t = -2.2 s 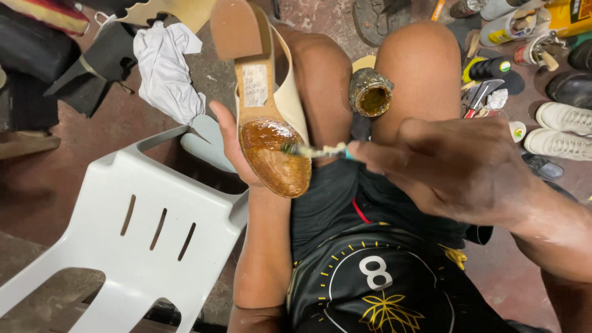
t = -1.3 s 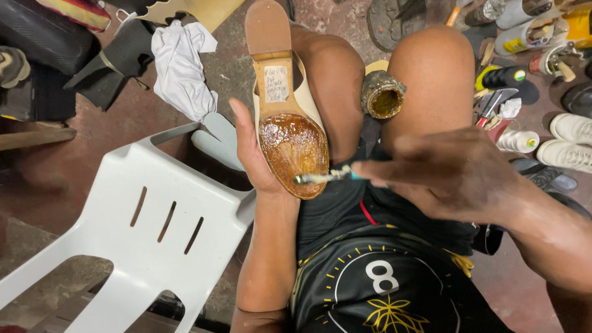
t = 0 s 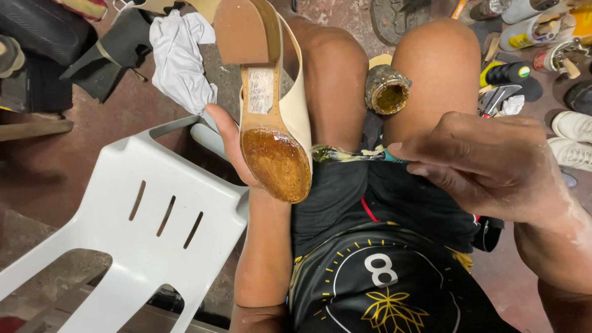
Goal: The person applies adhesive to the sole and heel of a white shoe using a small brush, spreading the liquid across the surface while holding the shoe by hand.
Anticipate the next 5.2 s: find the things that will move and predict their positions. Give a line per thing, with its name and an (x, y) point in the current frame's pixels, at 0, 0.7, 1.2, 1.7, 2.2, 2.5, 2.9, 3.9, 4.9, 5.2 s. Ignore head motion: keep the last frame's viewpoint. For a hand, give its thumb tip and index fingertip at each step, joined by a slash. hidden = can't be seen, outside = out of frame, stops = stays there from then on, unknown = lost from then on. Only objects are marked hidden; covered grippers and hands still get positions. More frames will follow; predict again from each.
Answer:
cream slingback heeled shoe: (266, 104) (273, 115) (276, 95) (271, 88) (280, 95) (286, 97) (278, 109) (268, 96) (264, 115) (290, 143)
teal-handled toothbrush: (381, 154) (377, 192) (363, 195) (358, 217) (358, 144) (343, 134) (359, 157) (357, 167) (499, 71) outside
left hand: (210, 112)/(264, 76) (207, 132)/(267, 95) (220, 102)/(275, 78) (227, 94)/(270, 79) (226, 108)/(259, 67) (227, 112)/(262, 66) (214, 129)/(247, 71) (211, 104)/(268, 74) (213, 115)/(259, 88) (241, 127)/(279, 108)
right hand: (410, 170)/(403, 147) (413, 202)/(394, 191) (401, 205)/(375, 192) (390, 221)/(369, 205) (390, 157)/(376, 136) (373, 144)/(356, 124) (391, 165)/(374, 145) (390, 174)/(368, 161) (508, 112)/(453, 112) outside/(529, 76)

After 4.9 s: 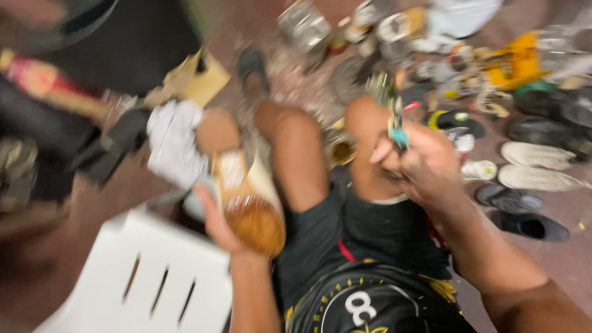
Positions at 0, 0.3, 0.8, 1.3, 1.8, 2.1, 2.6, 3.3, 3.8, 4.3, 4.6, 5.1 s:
cream slingback heeled shoe: (240, 185) (267, 205) (260, 198) (257, 180) (282, 172) (385, 115) (462, 92) (508, 63) outside (557, 18) (530, 86) (490, 132)
teal-handled toothbrush: (396, 128) (422, 81) (254, 177) (207, 182) (211, 164) (207, 157) (281, 157) (265, 155) (264, 132) (266, 129) (324, 111) (301, 130)
small glass glue jar: (341, 148) (341, 148) (341, 148) (341, 148) (341, 148) (341, 148) (336, 161) (323, 145) (320, 127) (325, 118) (379, 108) (356, 119)
left hand: (196, 192)/(233, 164) (222, 198)/(254, 177) (236, 192)/(241, 163) (197, 180)/(227, 173) (198, 167)/(229, 166) (196, 158)/(214, 163) (330, 185)/(303, 148) (317, 169)/(290, 139) (311, 152)/(302, 131) (317, 146)/(307, 115) (358, 140)/(347, 106) (351, 148)/(328, 113)
right hand: (409, 155)/(379, 159) (449, 104)/(416, 128) (305, 196)/(299, 173) (303, 215)/(289, 147) (340, 145)/(304, 115) (432, 138)/(442, 92) (459, 136)/(484, 130) (500, 101)/(520, 103) outside/(590, 9) (544, 63)/(575, 60) (532, 139)/(566, 122) (516, 179)/(556, 143)

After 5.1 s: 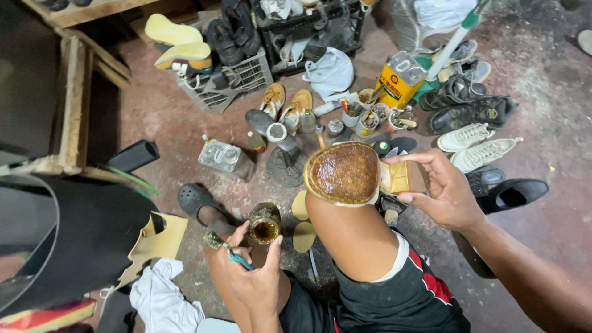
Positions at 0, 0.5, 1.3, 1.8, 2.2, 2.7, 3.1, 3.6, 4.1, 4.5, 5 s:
cream slingback heeled shoe: (361, 176) (346, 203) (340, 221) (293, 269) (221, 330) outside outside outside outside outside outside
teal-handled toothbrush: (231, 254) (225, 263) (251, 255) (200, 293) (135, 332) outside outside (191, 235) (284, 234) (260, 250) (287, 252)
small glass glue jar: (265, 224) (255, 232) (267, 251) (252, 241) stops
left hand: (281, 242)/(245, 229) (272, 248)/(236, 237) (280, 259)/(251, 268) (216, 294)/(246, 291) outside outside outside outside outside outside outside
right hand: (401, 197)/(403, 161) (381, 199)/(403, 170) (370, 214)/(386, 183) (330, 247)/(330, 216) (280, 303)/(250, 267) outside outside (200, 238)/(201, 230) (304, 238)/(286, 226) (287, 248)/(268, 238) (279, 241)/(282, 235)

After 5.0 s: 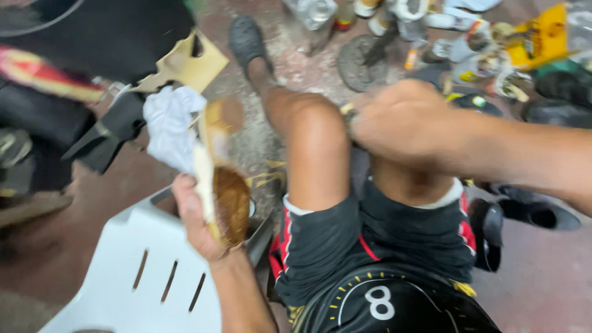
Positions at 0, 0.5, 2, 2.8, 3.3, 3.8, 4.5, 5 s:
cream slingback heeled shoe: (220, 174) (233, 147) (248, 147) (250, 149) (245, 154) (235, 132) (305, 177) (253, 187)
teal-handled toothbrush: (412, 158) (434, 178) (311, 206) (303, 188) (299, 200) (282, 179) (252, 144) (205, 178)
left hand: (187, 200)/(194, 182) (198, 165)/(205, 147) (220, 172)/(223, 151) (217, 167)/(224, 151) (206, 163)/(215, 147) (180, 160)/(194, 146) (265, 156)/(300, 134) (186, 184)/(211, 148)
right hand: (369, 140)/(375, 137) (427, 155)/(412, 146) (337, 204)/(317, 193) (323, 189)/(307, 177) (320, 200)/(303, 188) (382, 161)/(369, 151) (289, 142)/(278, 129) (292, 170)/(249, 120)

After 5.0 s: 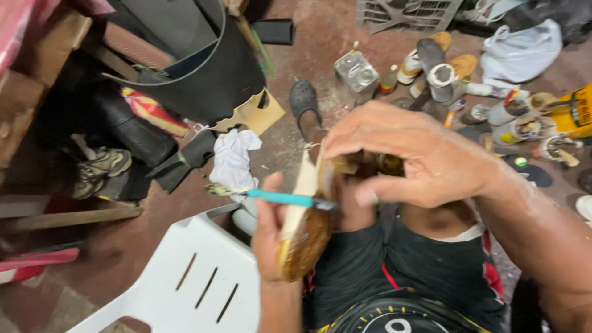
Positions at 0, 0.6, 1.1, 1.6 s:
cream slingback heeled shoe: (310, 211) (354, 212) (573, 100) (583, 74)
teal-handled toothbrush: (273, 197) (267, 169) (301, 149) (350, 158)
left hand: (258, 200)/(281, 174) (252, 175)/(278, 158) (306, 153)/(318, 163) (382, 194)/(371, 148)
right hand: (355, 192)/(328, 152) (421, 206)/(410, 170) (566, 147)/(571, 144) (578, 101)/(587, 99)

